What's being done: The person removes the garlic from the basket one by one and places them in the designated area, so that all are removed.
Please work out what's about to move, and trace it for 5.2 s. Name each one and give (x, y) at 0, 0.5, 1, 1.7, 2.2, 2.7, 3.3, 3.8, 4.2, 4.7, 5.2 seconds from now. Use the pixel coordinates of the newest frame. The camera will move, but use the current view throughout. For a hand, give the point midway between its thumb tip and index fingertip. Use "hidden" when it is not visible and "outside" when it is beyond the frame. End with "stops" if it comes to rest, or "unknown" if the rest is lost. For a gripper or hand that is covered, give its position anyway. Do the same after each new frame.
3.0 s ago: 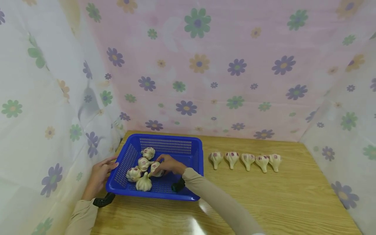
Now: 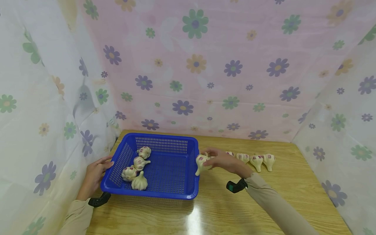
garlic bulb: (202, 163) (208, 165) (213, 169) (213, 176) (213, 176) stops
right hand: (206, 159) (213, 161) (222, 167) (221, 176) (217, 172) (216, 175) (216, 174) (216, 174) (217, 167) (205, 158) (187, 156)

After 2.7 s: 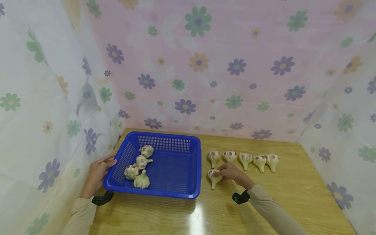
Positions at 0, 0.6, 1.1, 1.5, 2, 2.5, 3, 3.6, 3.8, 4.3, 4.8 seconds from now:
right hand: (218, 175) (218, 173) (218, 174) (219, 167) (207, 157) (189, 156) (171, 158) (154, 155) (151, 152) (146, 146) (145, 152)

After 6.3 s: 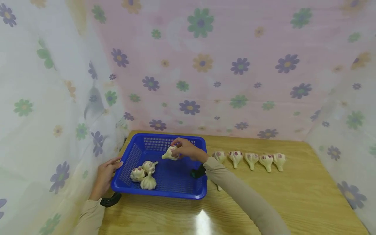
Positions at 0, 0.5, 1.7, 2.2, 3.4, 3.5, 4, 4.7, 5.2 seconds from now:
garlic bulb: (172, 153) (186, 152) (220, 158) (227, 164) (239, 178) stops
right hand: (174, 150) (188, 149) (224, 154) (231, 159) (241, 174) (241, 174) (239, 173) (239, 175) (239, 177)

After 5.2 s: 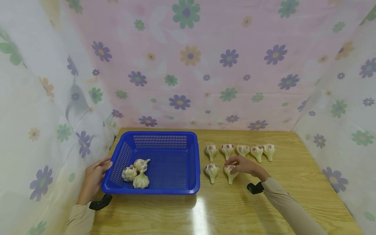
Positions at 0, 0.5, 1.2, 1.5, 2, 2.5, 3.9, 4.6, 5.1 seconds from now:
garlic bulb: (141, 165) (141, 165) (141, 165) (141, 165) (141, 165) (141, 165) (145, 164) (154, 157) (167, 153)
right hand: (231, 169) (232, 166) (208, 150) (191, 151) (167, 157) (147, 165) (147, 167) (155, 158) (168, 155)

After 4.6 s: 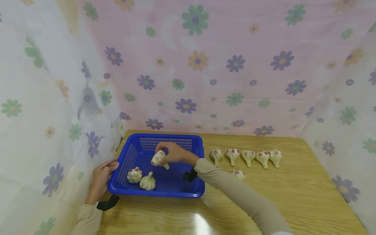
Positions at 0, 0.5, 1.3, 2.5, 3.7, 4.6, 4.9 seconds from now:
garlic bulb: (159, 159) (173, 156) (201, 158) (246, 167) (257, 179) stops
right hand: (160, 160) (173, 157) (204, 159) (250, 166) (262, 176) stops

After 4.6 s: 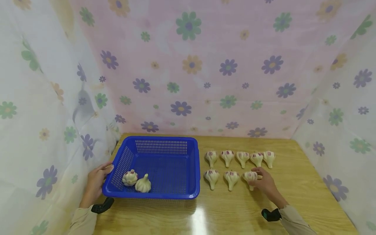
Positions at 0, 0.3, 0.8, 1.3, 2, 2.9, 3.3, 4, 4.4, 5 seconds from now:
right hand: (254, 177) (255, 177) (254, 178) (254, 173) (229, 158) (191, 158) (176, 158) (158, 167) (148, 173) (142, 181)

